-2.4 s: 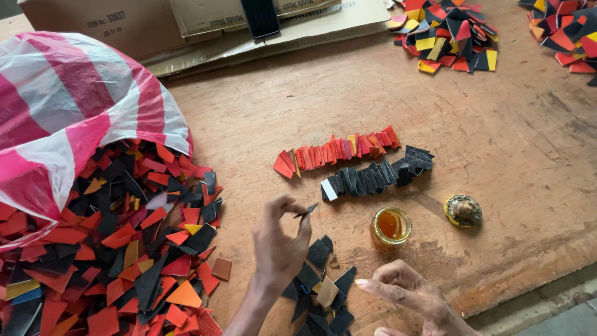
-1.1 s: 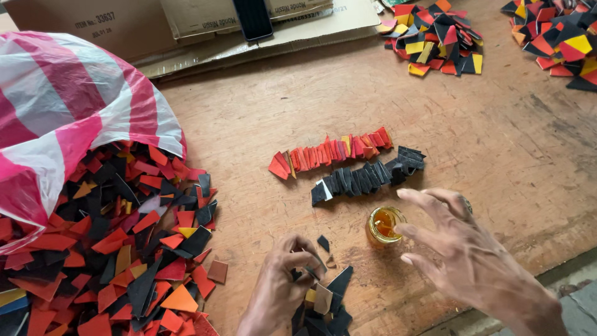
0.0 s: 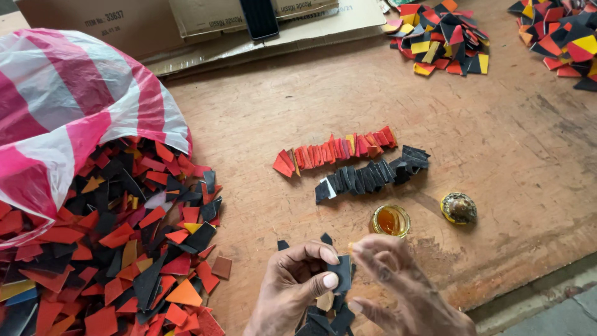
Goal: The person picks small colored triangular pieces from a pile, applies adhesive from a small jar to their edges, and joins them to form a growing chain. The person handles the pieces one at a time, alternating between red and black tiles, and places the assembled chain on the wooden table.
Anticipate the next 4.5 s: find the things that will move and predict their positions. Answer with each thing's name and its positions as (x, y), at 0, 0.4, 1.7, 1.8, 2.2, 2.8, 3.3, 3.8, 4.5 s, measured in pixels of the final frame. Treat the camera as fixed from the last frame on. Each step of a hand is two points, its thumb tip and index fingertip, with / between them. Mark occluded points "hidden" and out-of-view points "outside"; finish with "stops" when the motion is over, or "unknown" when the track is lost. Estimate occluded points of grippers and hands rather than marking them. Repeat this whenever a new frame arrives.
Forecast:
squarish black tile: (340, 273) (324, 260) (322, 193) (322, 193) (322, 193) (322, 193) (322, 193) (322, 193) hidden
short black four-sided tile: (283, 246) hidden (291, 251) (291, 251) (313, 249) (328, 260) (327, 255) (317, 195) (320, 196)
left hand: (333, 279)/(331, 261) (318, 270)/(312, 240) (292, 263)/(275, 251) (296, 264)/(284, 247) (311, 254)/(309, 245) (324, 261)/(329, 245) (323, 263)/(328, 246) (308, 208)/(313, 201) (290, 294)/(278, 274)
right hand: (356, 312)/(357, 258) (355, 332)/(350, 289) (406, 253)/(398, 223) (414, 258)/(408, 223) (432, 265)/(425, 237) (355, 321)/(348, 250) (345, 316)/(336, 266) (356, 332)/(339, 298) (375, 324)/(358, 282)

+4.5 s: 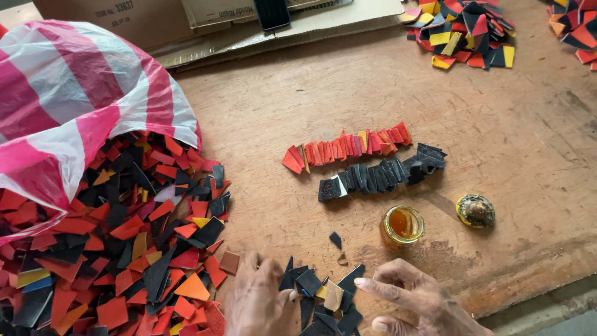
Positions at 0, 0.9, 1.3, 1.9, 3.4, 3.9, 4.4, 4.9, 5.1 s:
long dark triangular tile: (287, 275) (327, 277) (325, 264) (328, 282) (331, 274) (319, 254) (327, 194) (323, 189) (323, 189)
left hand: (293, 291)/(281, 270) (318, 276)/(322, 262) (315, 265)/(318, 250) (321, 279)/(325, 263) (322, 274)/(326, 258) (312, 258)/(309, 236) (320, 201)/(326, 197) (324, 248)/(331, 239) (362, 295)/(352, 273)
right hand: (378, 326)/(361, 283) (341, 317)/(335, 253) (337, 320)/(327, 285) (350, 284)/(337, 249) (353, 300)/(340, 265) outside/(331, 320) (376, 315)/(364, 288) (427, 281)/(421, 241) (419, 271)/(414, 229)

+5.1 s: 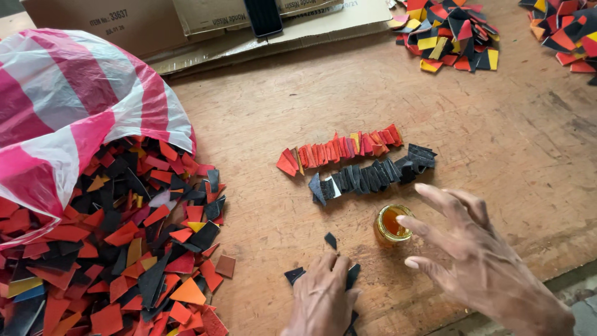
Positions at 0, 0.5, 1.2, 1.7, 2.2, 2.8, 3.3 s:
long black tapered tile: (352, 275) (336, 253) (337, 260) (329, 263) (334, 275) (312, 186) (315, 186)
left hand: (357, 293)/(346, 271) (336, 254)/(334, 247) (325, 255)/(326, 245) (322, 257)/(315, 245) (327, 266)/(324, 250) (301, 190)/(304, 186) (292, 219)/(300, 208)
right hand: (412, 267)/(406, 225) (402, 257)/(396, 221) (355, 309)/(352, 254) (351, 296)/(346, 249) (352, 287)/(342, 253) (403, 270)/(403, 226) (408, 264)/(404, 224)

